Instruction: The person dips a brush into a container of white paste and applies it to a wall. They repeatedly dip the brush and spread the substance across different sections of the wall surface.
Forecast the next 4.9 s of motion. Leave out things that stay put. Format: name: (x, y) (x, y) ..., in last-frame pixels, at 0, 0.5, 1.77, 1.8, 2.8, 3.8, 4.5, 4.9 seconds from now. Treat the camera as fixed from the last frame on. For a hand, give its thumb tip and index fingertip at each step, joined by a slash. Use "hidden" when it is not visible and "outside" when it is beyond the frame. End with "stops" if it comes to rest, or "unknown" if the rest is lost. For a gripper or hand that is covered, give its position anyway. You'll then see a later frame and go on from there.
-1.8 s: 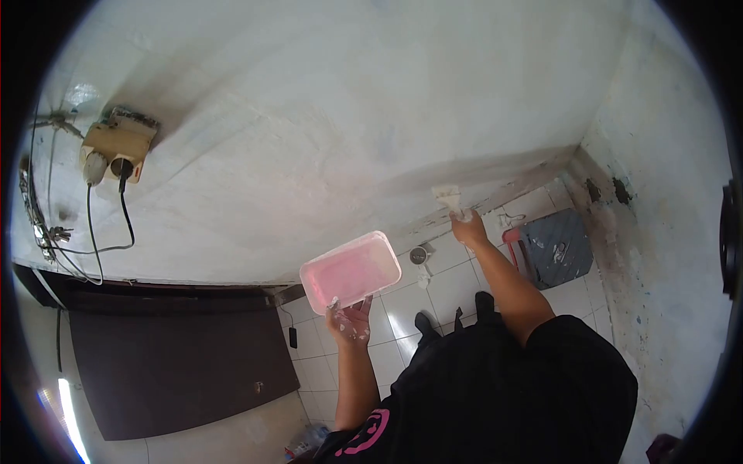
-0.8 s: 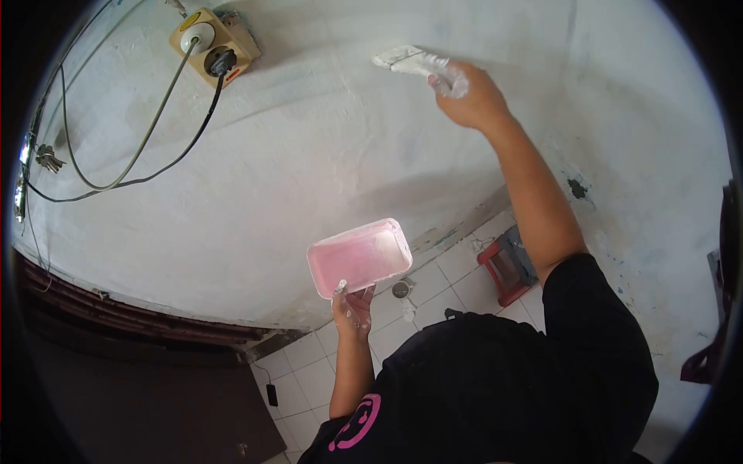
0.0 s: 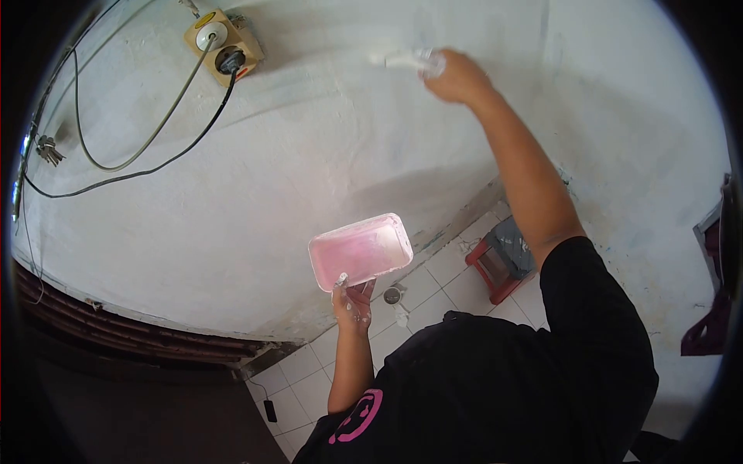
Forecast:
pink plastic container: (360, 252) (358, 249) (360, 249) (360, 249) (363, 247) (361, 260) (365, 300) (359, 304)
white paintbrush: (406, 60) (417, 153) (419, 158) (420, 155) (418, 208) (382, 146) (409, 147) (417, 173)
left hand: (343, 275)/(345, 263) (343, 272)/(344, 261) (346, 262)/(344, 257) (346, 262)/(345, 257) (347, 260)/(347, 256) (346, 273)/(346, 269) (348, 311)/(352, 309) (343, 315)/(345, 311)
right hand: (428, 74)/(426, 61) (428, 167)/(430, 161) (434, 171)/(435, 174) (435, 168)/(436, 172) (424, 211)/(427, 215) (394, 156)/(395, 161) (413, 161)/(419, 168) (423, 178)/(429, 184)

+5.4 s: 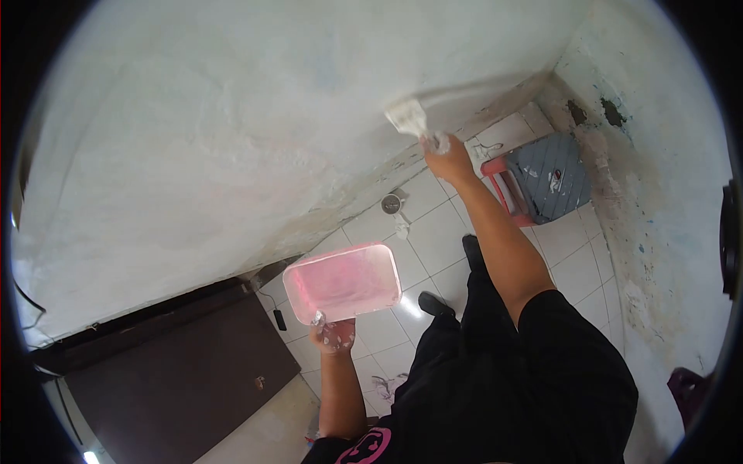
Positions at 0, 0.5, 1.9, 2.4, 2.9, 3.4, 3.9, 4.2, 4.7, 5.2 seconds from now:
pink plastic container: (342, 283) (334, 269) (320, 266) (323, 268) (335, 270) (335, 266) (333, 270) (317, 274) (321, 276) (335, 270)
white paintbrush: (413, 123) (411, 116) (376, 269) (378, 263) (382, 254) (400, 247) (382, 241) (398, 247) (384, 263) (390, 254)
left hand: (319, 315)/(321, 284) (312, 310)/(315, 280) (318, 305)/(300, 280) (325, 303)/(303, 289) (341, 300)/(312, 288) (331, 298)/(313, 286) (331, 303)/(312, 290) (319, 314)/(291, 297) (325, 318)/(294, 298) (332, 304)/(313, 289)
right hand: (422, 139)/(431, 145) (425, 127)/(434, 137) (410, 276)/(408, 285) (400, 267)/(412, 267) (397, 257)/(400, 250) (430, 240)/(422, 256) (444, 251)/(419, 267) (457, 260)/(434, 240) (423, 279)/(433, 272) (424, 267)/(417, 262)

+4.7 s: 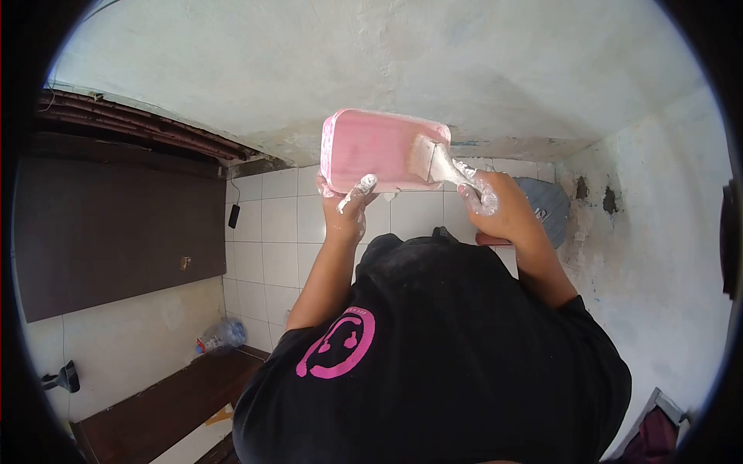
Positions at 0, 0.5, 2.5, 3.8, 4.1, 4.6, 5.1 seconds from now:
white paintbrush: (443, 166) (427, 175) (600, 96) (519, 123) (518, 95) (513, 84) (505, 89)
left hand: (372, 181)/(342, 159) (365, 184)/(347, 168) (358, 187)/(359, 160) (353, 178)/(358, 157) stops
right hand: (467, 190)/(471, 192) (449, 197)/(442, 193) (590, 111)/(586, 91) (518, 127)/(516, 116) (513, 105)/(518, 95) (506, 92)/(511, 83) (495, 100)/(500, 89)

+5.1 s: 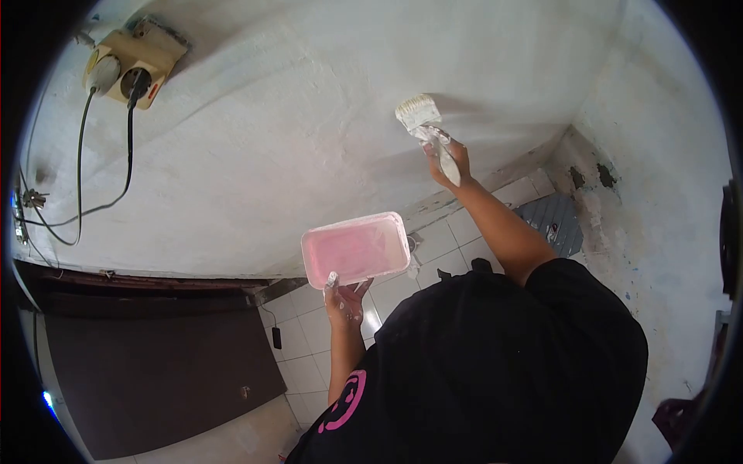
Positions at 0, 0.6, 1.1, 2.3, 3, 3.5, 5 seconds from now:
pink plastic container: (355, 251) (357, 250) (355, 253) (360, 248) (360, 260) (364, 268) (307, 244)
white paintbrush: (430, 132) (423, 153) (427, 142) (346, 249) (344, 259) (367, 281) (365, 149)
left hand: (331, 274)/(336, 258) (333, 273)/(338, 257) (334, 279)/(338, 262) (343, 277)/(333, 257) (338, 278)/(329, 254) (340, 281)/(330, 260) (271, 256)/(285, 238)
right hand: (426, 148)/(427, 135) (419, 165)/(422, 155) (423, 156)/(425, 144) (338, 258)/(340, 253) (341, 268)/(339, 263) (381, 291)/(378, 280) (366, 156)/(360, 148)

